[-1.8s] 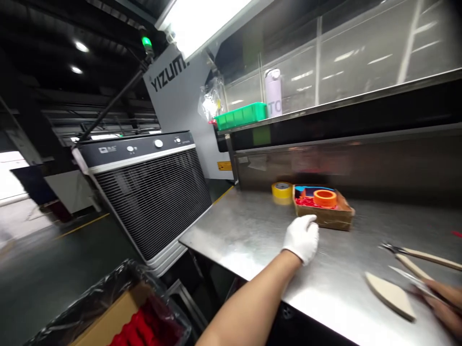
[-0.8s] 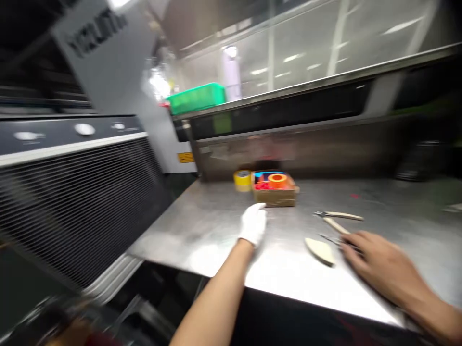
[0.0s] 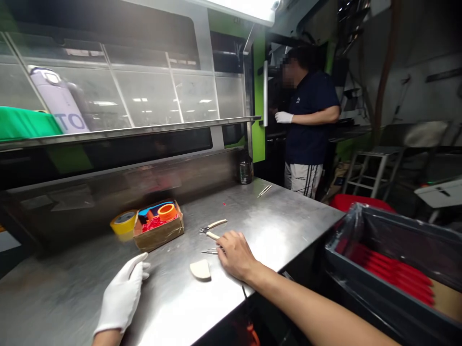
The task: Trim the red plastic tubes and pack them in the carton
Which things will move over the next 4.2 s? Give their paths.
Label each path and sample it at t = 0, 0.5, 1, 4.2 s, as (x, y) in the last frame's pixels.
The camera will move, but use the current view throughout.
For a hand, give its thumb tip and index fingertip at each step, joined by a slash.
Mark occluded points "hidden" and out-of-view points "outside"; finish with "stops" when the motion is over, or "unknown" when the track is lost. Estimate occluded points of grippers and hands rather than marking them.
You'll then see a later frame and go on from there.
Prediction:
right hand: (218, 249)/(219, 248) (219, 251)/(222, 246) (221, 252)/(224, 248) (238, 220)/(239, 214)

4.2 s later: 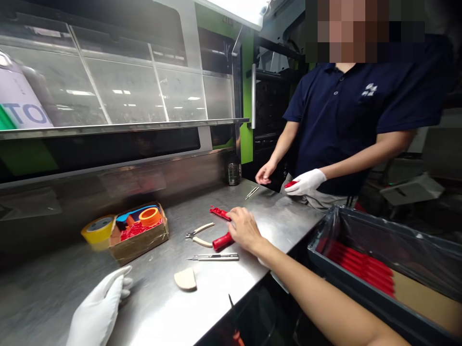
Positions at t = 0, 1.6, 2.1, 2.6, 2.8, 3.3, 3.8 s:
red plastic tube: (224, 240) hidden hidden outside outside outside outside
cream-handled cutting pliers: (200, 235) (200, 235) (199, 238) (184, 293) outside outside hidden
right hand: (225, 226)/(226, 220) outside (197, 243)/(201, 235) (184, 308)/(182, 303) outside outside outside

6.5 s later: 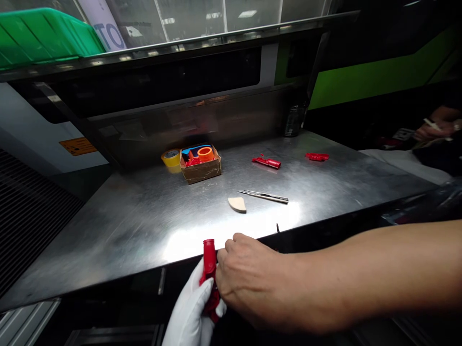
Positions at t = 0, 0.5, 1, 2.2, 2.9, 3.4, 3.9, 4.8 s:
red plastic tube: hidden (204, 278) hidden (167, 229) (172, 212) (176, 207) (177, 203) (177, 203)
red plastic tube: (266, 162) (266, 162) (266, 162) (266, 162) (261, 159) (238, 176) (228, 200) (204, 257)
cream-handled cutting pliers: hidden (223, 276) (227, 253) (235, 227) (268, 152) (252, 168) (231, 228) (238, 244)
right hand: (240, 299)/(242, 294) (233, 285)/(236, 274) (231, 263)/(238, 255) (247, 235)/(238, 230) (268, 158)/(271, 155) (258, 177)/(254, 172) (248, 238)/(232, 227) (247, 262)/(245, 244)

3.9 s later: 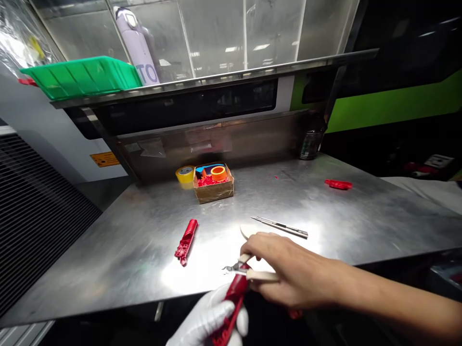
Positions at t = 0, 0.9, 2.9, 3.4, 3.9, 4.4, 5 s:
red plastic tube: (242, 229) (213, 295) hidden (205, 298) (207, 296) (207, 290) (207, 291)
cream-handled cutting pliers: (247, 268) (255, 289) (224, 317) (221, 315) (221, 311) (220, 305) (221, 306)
right hand: (267, 284)/(248, 267) (266, 318)/(263, 290) (244, 319)/(247, 329) (239, 312)/(239, 315) (231, 314)/(237, 311) (233, 307)/(233, 301) (231, 313)/(237, 305)

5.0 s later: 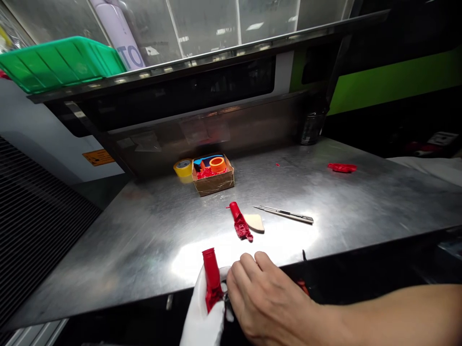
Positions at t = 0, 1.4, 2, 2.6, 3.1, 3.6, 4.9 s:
red plastic tube: (213, 284) (214, 282) (214, 281) (179, 208) (188, 238) (188, 241) hidden
cream-handled cutting pliers: (228, 298) hidden (229, 280) (280, 197) (273, 198) (271, 197) (280, 201)
slim metal utility knife: (286, 214) (286, 214) (286, 214) (286, 214) (286, 214) (286, 214) (276, 209)
left hand: (218, 284)/(221, 272) (206, 271)/(211, 262) (210, 272)/(217, 263) (183, 206)/(181, 196) (184, 234)/(193, 229) (187, 236)/(196, 231) unknown
right hand: (239, 304)/(245, 296) (234, 292)/(241, 288) (244, 280)/(244, 280) (276, 199)/(282, 200) (273, 200)/(273, 197) (269, 201)/(266, 196) (276, 212)/(271, 212)

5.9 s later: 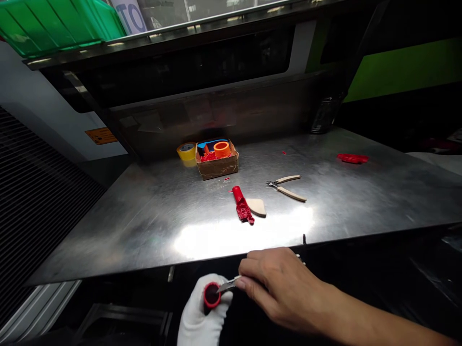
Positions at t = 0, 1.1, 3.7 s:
left hand: (230, 288)/(227, 290) (228, 283)/(224, 281) (221, 294)/(218, 285)
right hand: (240, 283)/(253, 292) (237, 284)/(249, 296) (212, 315)/(221, 289)

